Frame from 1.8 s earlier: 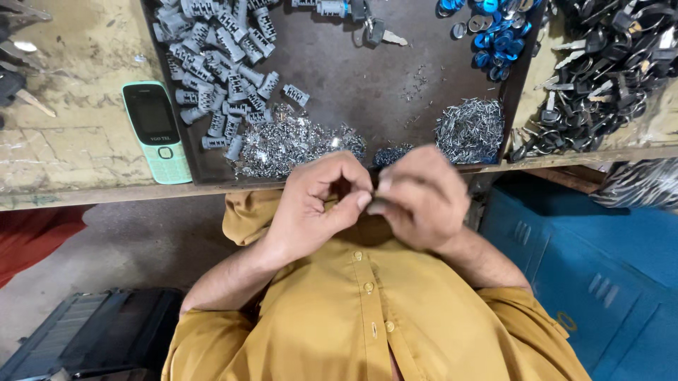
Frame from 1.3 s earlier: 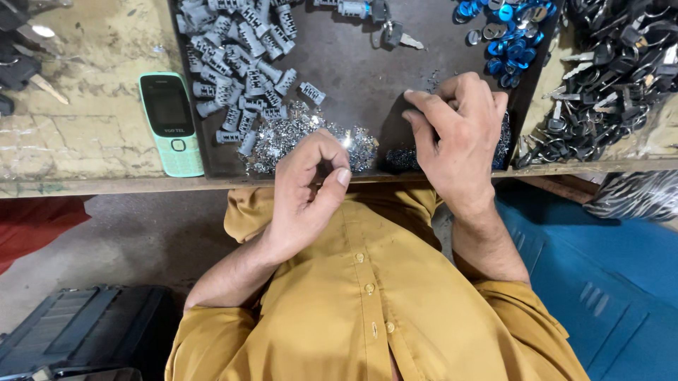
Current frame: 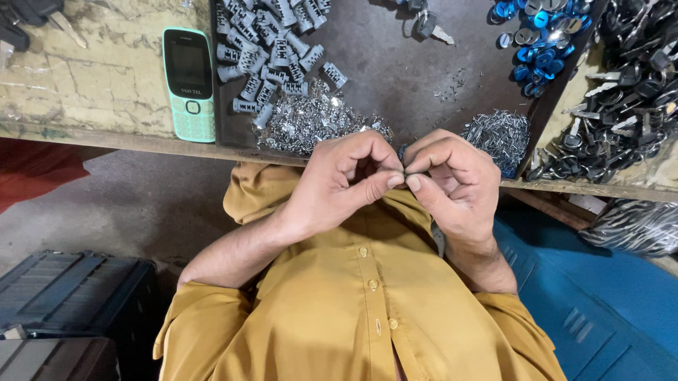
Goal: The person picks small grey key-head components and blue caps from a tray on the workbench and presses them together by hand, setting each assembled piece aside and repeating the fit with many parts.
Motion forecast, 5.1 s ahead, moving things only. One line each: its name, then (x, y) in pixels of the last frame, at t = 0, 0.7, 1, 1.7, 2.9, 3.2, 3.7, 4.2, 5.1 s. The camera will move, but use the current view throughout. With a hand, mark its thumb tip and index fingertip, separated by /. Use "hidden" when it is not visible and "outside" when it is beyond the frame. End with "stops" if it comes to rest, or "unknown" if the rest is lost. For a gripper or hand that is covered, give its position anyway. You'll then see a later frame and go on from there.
grey lock cylinder: (335, 74) (335, 74) (335, 74) (335, 74) (335, 74) (335, 74) (399, 123) (421, 170) (419, 172)
left hand: (398, 178)/(388, 174) (388, 155)/(386, 154) (382, 160)/(380, 157) (389, 167)/(383, 167) (409, 169)/(403, 170) (356, 148)/(354, 153) (356, 152)/(350, 156) (404, 169)/(397, 170) (406, 171)/(395, 171)
right hand: (409, 176)/(411, 167) (520, 158)/(525, 148) (523, 154)/(526, 145) (561, 144)/(544, 151) (412, 173)/(430, 165) (420, 89)/(436, 79) (393, 124)/(395, 112) (424, 168)/(429, 154) (423, 170)/(434, 161)

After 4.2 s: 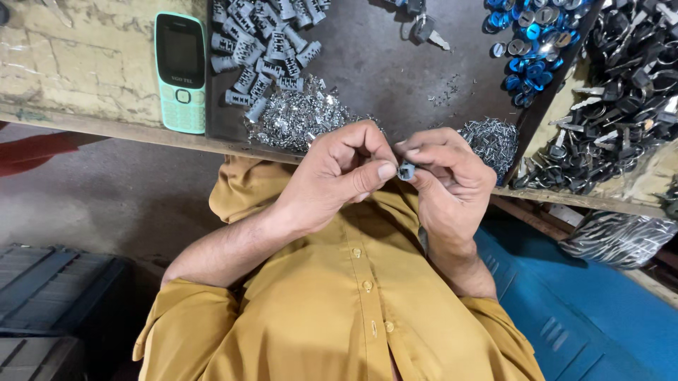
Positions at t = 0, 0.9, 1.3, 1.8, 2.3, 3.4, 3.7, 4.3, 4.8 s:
grey lock cylinder: (406, 171) (404, 174) (400, 160) hidden hidden hidden (332, 125) (333, 133) (343, 154)
black keys with blue-capped cylinder attached: (421, 23) (421, 23) (421, 23) (421, 23) (421, 23) (421, 23) (421, 23) (382, 149) (375, 175)
blue cap: hidden hidden hidden hidden (396, 162) (357, 134) (345, 125) (345, 136) (352, 156)
left hand: (389, 168)/(382, 170) (391, 171)/(380, 171) (387, 179)/(398, 162) (377, 150)/(373, 149) (386, 175)/(384, 166) (381, 159)/(390, 143) (343, 129)/(350, 117) (346, 144)/(349, 126) (357, 161)/(359, 141)
right hand: (409, 169)/(414, 156) (408, 172)/(418, 163) (388, 169)/(411, 165) (508, 63)/(511, 47) (398, 174)/(399, 151) (369, 168)/(382, 140) (426, 57)/(459, 8) (388, 160)/(398, 145) (379, 177)/(378, 163)

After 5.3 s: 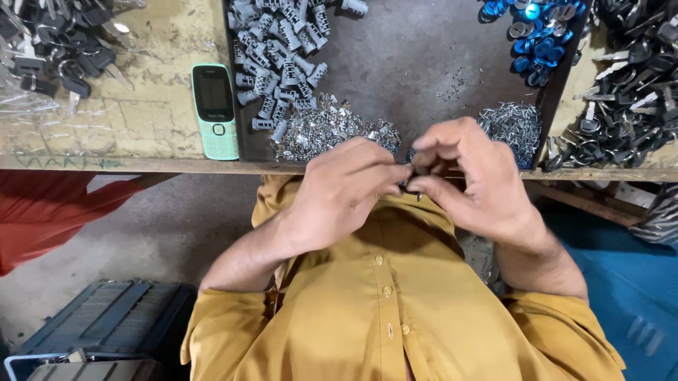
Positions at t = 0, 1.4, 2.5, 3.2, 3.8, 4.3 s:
left hand: (395, 190)/(408, 170) (383, 301)/(431, 213) (404, 294)/(448, 208) (406, 306)/(484, 212) (414, 296)/(493, 223) (416, 298)/(475, 216)
right hand: (413, 182)/(425, 146) (463, 269)/(413, 256) (426, 286)/(364, 182) (514, 215)/(428, 193) (465, 233)/(420, 216) (448, 255)/(407, 234)

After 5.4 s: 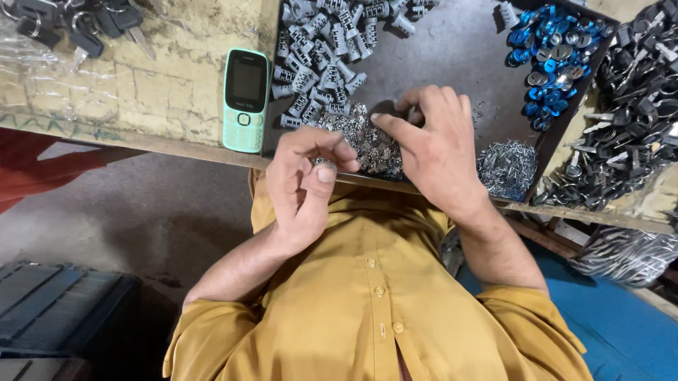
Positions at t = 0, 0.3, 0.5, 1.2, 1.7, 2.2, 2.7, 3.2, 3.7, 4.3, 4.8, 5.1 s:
left hand: (328, 169)/(331, 137) (347, 157)/(349, 145) (364, 154)/(363, 143) (395, 189)/(393, 183) (411, 198)/(412, 192) (419, 185)/(413, 185) (418, 186)/(411, 182) (448, 183)/(442, 182) (455, 195)/(446, 192) (442, 186)/(436, 187) (443, 195)/(437, 193) (464, 193)/(462, 197)
right hand: (405, 134)/(380, 121) (394, 122)/(395, 114) (407, 120)/(408, 110) (396, 195)/(411, 185) (415, 199)/(430, 192) (495, 145)/(507, 133) (504, 127)/(510, 125) (463, 188)/(464, 184) (468, 197)/(467, 192) (513, 185)/(522, 175) (546, 169)/(544, 182) (477, 202)/(484, 201)

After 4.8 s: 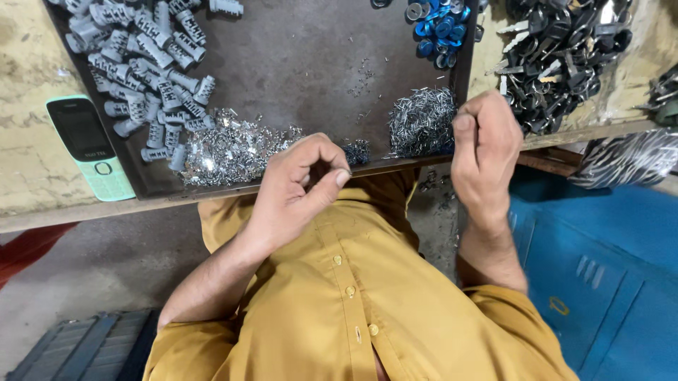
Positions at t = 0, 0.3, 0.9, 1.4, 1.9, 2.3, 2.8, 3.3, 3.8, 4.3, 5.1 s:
grey lock cylinder: hidden hidden hidden hidden hidden (201, 46) (251, 145) (275, 164) (306, 160) (306, 152) (315, 148)
left hand: (344, 175)/(337, 174) (361, 167)/(362, 172) (353, 171)/(352, 175) (349, 170)/(346, 173) (274, 167)/(270, 171) (229, 172)/(225, 177) (216, 151)/(223, 157) (270, 169)/(248, 171) (297, 161)/(282, 165) (294, 165)/(294, 155) (274, 151)/(272, 146)
right hand: (459, 107)/(463, 122) (372, 175)/(384, 171) (363, 168)/(379, 167) (357, 169)/(377, 167) (249, 97)/(230, 75) (220, 57)/(191, 34) (257, 143)/(236, 124) (278, 149)/(256, 141) (317, 152)/(301, 139) (300, 165)/(312, 139) outside

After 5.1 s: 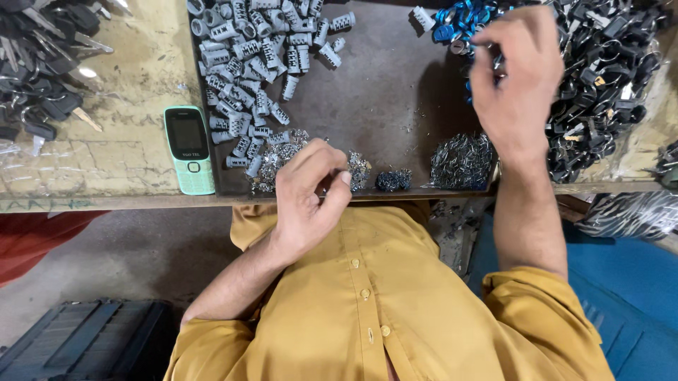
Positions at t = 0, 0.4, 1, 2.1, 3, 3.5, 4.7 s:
grey lock cylinder: (379, 177) (384, 176) hidden hidden hidden hidden (357, 192)
blue cap: hidden (395, 172) (375, 181) (393, 182) (395, 181) (382, 185) (365, 193)
black-headed keys on a ring: hidden hidden hidden hidden (470, 179) (414, 188) (405, 195)
left hand: (342, 174)/(342, 171) (384, 186)/(380, 178) (380, 185)/(368, 168) (393, 188)/(395, 175) (389, 186)/(397, 174) (379, 188)/(384, 172) (351, 185)/(367, 185)
right hand: (485, 50)/(486, 45) (397, 183)/(397, 157) (383, 194)/(380, 169) (555, 135)/(587, 107) (474, 181)/(493, 174) (413, 191)/(420, 181) (363, 214)/(372, 176)

